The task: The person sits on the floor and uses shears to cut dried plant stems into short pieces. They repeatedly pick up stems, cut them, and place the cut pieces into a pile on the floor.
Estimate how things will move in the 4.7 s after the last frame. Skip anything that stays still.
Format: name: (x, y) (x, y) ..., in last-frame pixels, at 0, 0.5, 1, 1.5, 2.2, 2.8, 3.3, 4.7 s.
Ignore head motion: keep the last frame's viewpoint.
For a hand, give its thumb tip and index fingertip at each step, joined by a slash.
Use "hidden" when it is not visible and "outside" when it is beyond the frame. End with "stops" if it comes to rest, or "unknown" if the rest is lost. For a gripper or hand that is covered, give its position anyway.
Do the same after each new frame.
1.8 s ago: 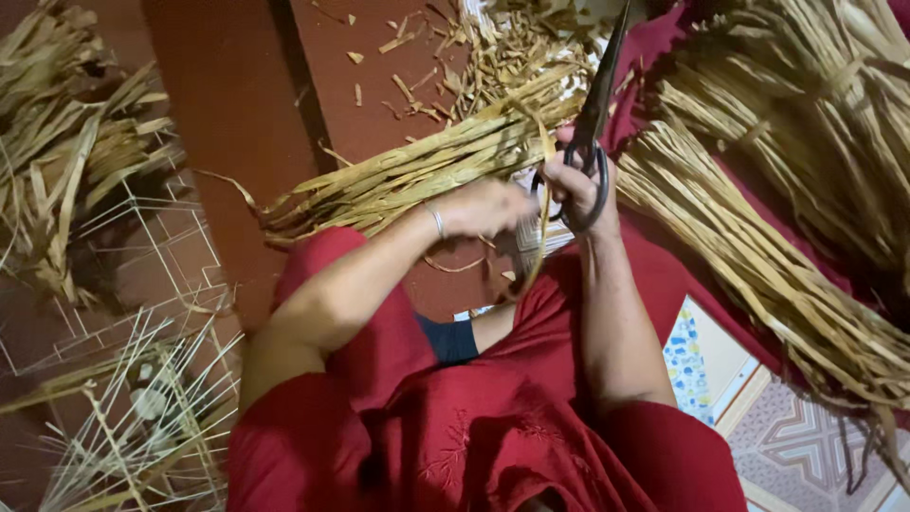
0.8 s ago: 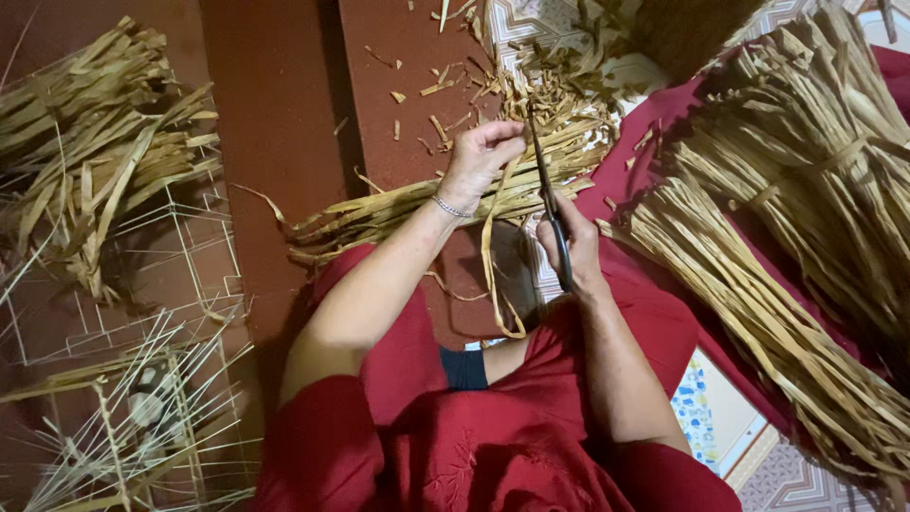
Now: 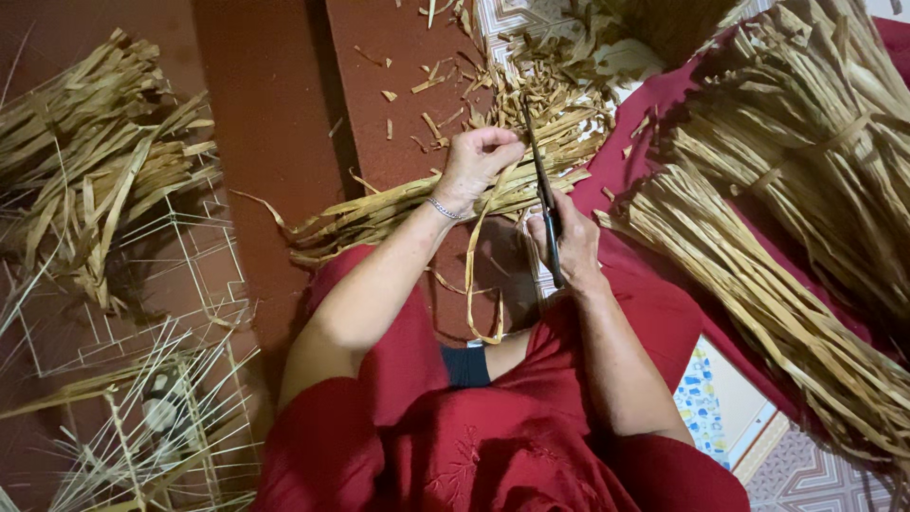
large black shears: (543, 188) (589, 173) (605, 169) (595, 165) (563, 178) (553, 179) (594, 172) (554, 176)
bunch of dried plant stems: (427, 201) (427, 201) (427, 201) (446, 184) stops
left hand: (520, 148)/(519, 145) (506, 126)/(502, 118) (502, 155)/(500, 147) (507, 143)/(500, 140) (533, 143)/(525, 139) (539, 141)/(534, 148) (521, 127)/(521, 127) (536, 140)/(537, 132)
right hand: (533, 218)/(547, 189) (584, 186)/(566, 194) (608, 179)/(576, 186) (595, 180)/(571, 185) (559, 194)/(552, 193) (552, 200)/(546, 188) (590, 187)/(571, 193) (555, 197)/(541, 185)

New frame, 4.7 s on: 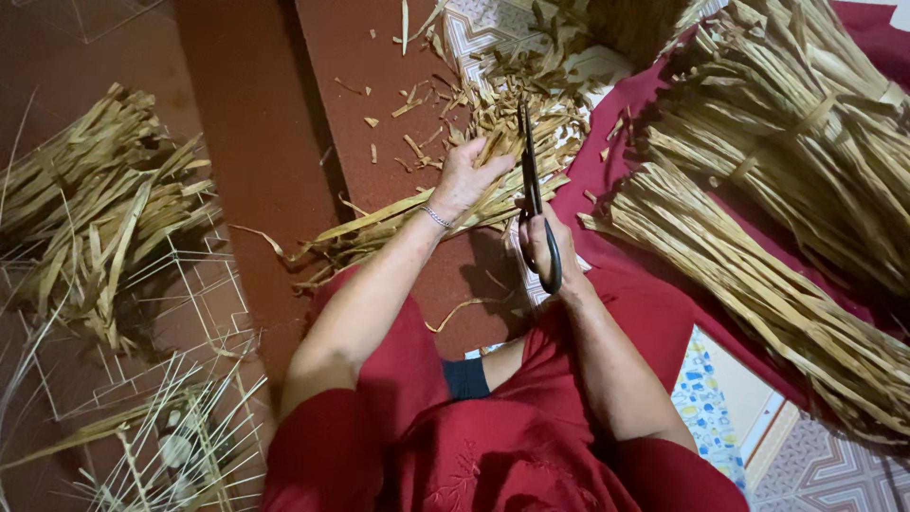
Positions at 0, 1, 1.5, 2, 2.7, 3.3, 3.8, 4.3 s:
large black shears: (533, 192) (582, 180) (587, 177) (571, 181) (542, 195) (513, 194) (528, 191) (616, 170)
bunch of dried plant stems: (424, 210) (427, 210) (431, 212) (433, 216) (429, 226) (422, 225) (427, 227) (436, 228)
left hand: (511, 159)/(512, 152) (507, 154)/(502, 148) (513, 169)/(516, 166) (496, 175)/(494, 167) (497, 150)/(490, 149) (491, 144)/(486, 143) (489, 144)/(484, 142) (543, 217)/(549, 186)
right hand: (535, 213)/(522, 202) (578, 190)/(560, 199) (585, 188)/(562, 197) (571, 191)/(553, 200) (544, 206)/(527, 215) (511, 215)/(505, 198) (528, 205)/(521, 211) (614, 181)/(590, 192)

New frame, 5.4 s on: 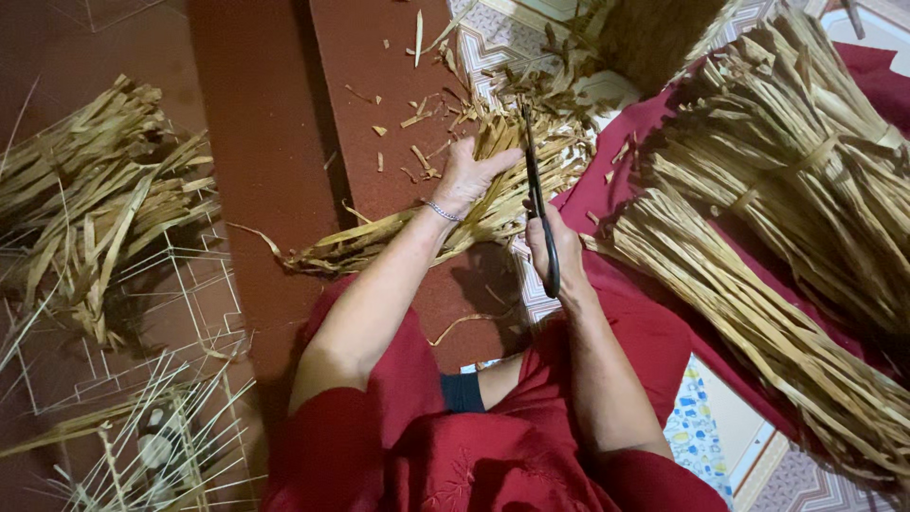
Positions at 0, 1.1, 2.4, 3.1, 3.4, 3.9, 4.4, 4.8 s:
large black shears: (537, 199) (608, 178) (579, 182) (537, 201) (535, 201) (534, 216) (578, 194) (627, 199)
left hand: (516, 154)/(513, 147) (525, 193)/(530, 171) (513, 159)/(507, 156) (512, 150)/(505, 159) (515, 153)/(511, 160) (514, 168)/(506, 182) (536, 194)/(530, 162) (533, 224)/(529, 207)
right hand: (532, 219)/(532, 201) (607, 185)/(588, 196) (574, 200)/(558, 211) (532, 221)/(532, 209) (530, 222)/(530, 213) (531, 235)/(521, 232) (567, 209)/(560, 208) (623, 204)/(602, 215)

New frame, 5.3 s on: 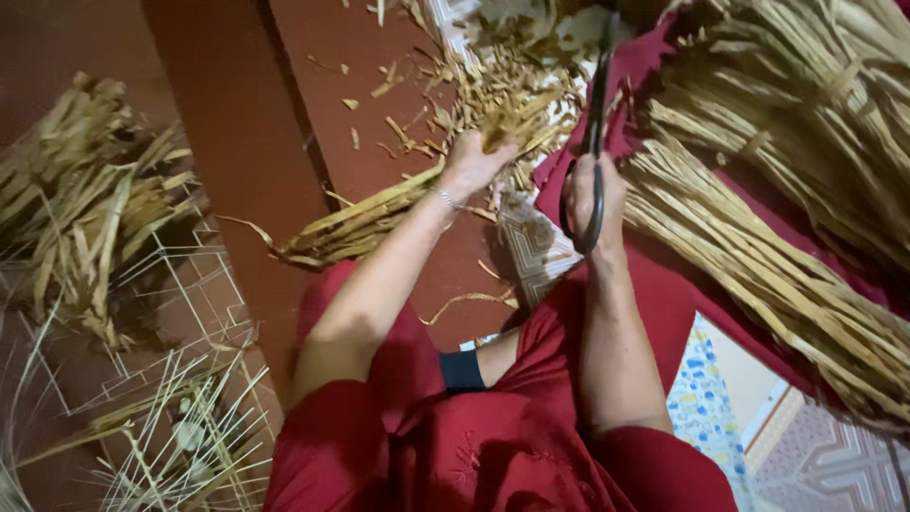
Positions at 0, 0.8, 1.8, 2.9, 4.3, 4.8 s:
large black shears: (593, 142) (521, 175) (601, 142) (531, 166) (568, 160) (583, 152)
left hand: (519, 150)/(511, 146) (491, 129)/(482, 121) (503, 170)/(503, 159) (498, 118)/(495, 120) (476, 109)/(475, 114) (489, 149)/(491, 140)
right hand: (582, 158)/(569, 165) (513, 198)/(522, 174) (599, 151)/(575, 160) (525, 187)/(530, 169) (557, 169)/(550, 184) (574, 163)/(561, 176)

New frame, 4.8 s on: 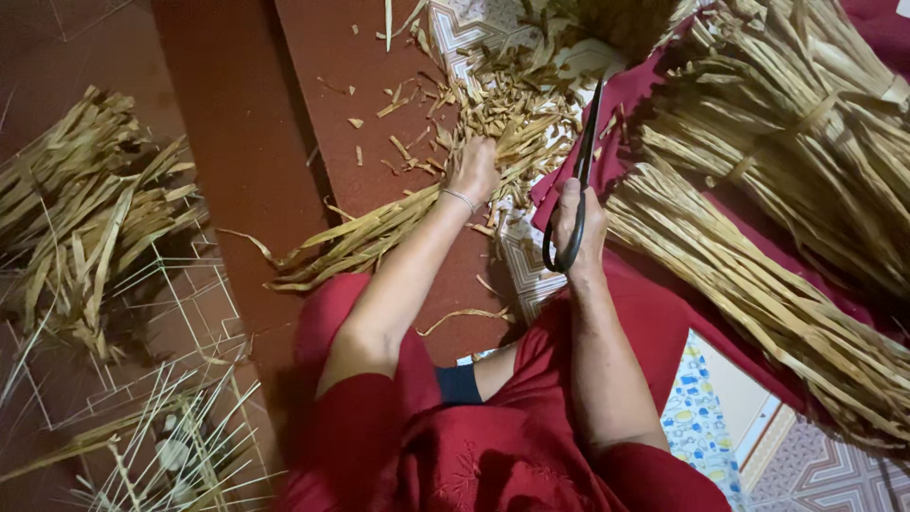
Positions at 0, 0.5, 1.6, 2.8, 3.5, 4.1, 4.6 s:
large black shears: (582, 171) (554, 177) (532, 186) (601, 157) (561, 169) (622, 157) (604, 161)
bunch of dried plant stems: (419, 210) (422, 207) (423, 218) (436, 228) (434, 230) (426, 208) (439, 216)
left hand: (489, 168)/(491, 159) (493, 148)/(480, 142) (492, 165)/(486, 158) (519, 190)/(518, 178) (517, 197)/(515, 180) (506, 177)/(511, 168) (512, 167)/(507, 160)
right hand: (573, 181)/(560, 194) (551, 190)/(538, 207) (532, 202)/(525, 206) (541, 189)/(568, 160) (534, 192)/(548, 168) (605, 166)/(598, 180) (586, 173)/(581, 185)

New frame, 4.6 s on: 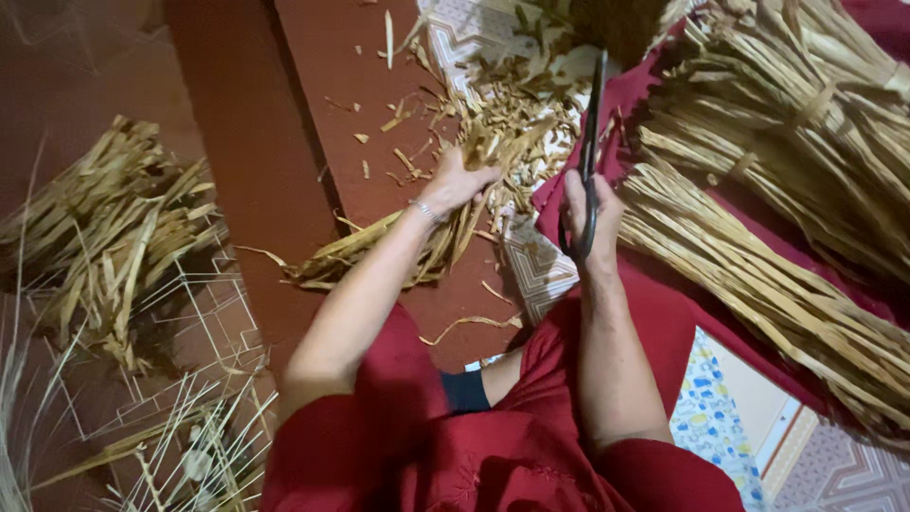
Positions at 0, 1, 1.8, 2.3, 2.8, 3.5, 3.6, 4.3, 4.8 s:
large black shears: (587, 162) (527, 191) (553, 177) (592, 169) (581, 171) (596, 171) (597, 164) (592, 164) (585, 160)
bunch of dried plant stems: (429, 225) (403, 237) (415, 244) (429, 246) (424, 246) (409, 229) (406, 221) (424, 224) (424, 247)
left hand: (499, 172)/(495, 166) (461, 176)/(450, 187) (486, 203)/(486, 191) (498, 220)/(494, 205) (499, 205)/(492, 199) (455, 162)/(454, 149) (470, 158)/(470, 141) (496, 171)/(493, 162) (500, 213)/(490, 191)
right hand: (570, 174)/(566, 187) (523, 215)/(518, 198) (517, 207)/(528, 182) (534, 199)/(561, 164) (528, 201)/(552, 171) (551, 184)/(573, 169) (557, 177)/(577, 165) (559, 178)/(567, 174) (537, 189)/(560, 156)

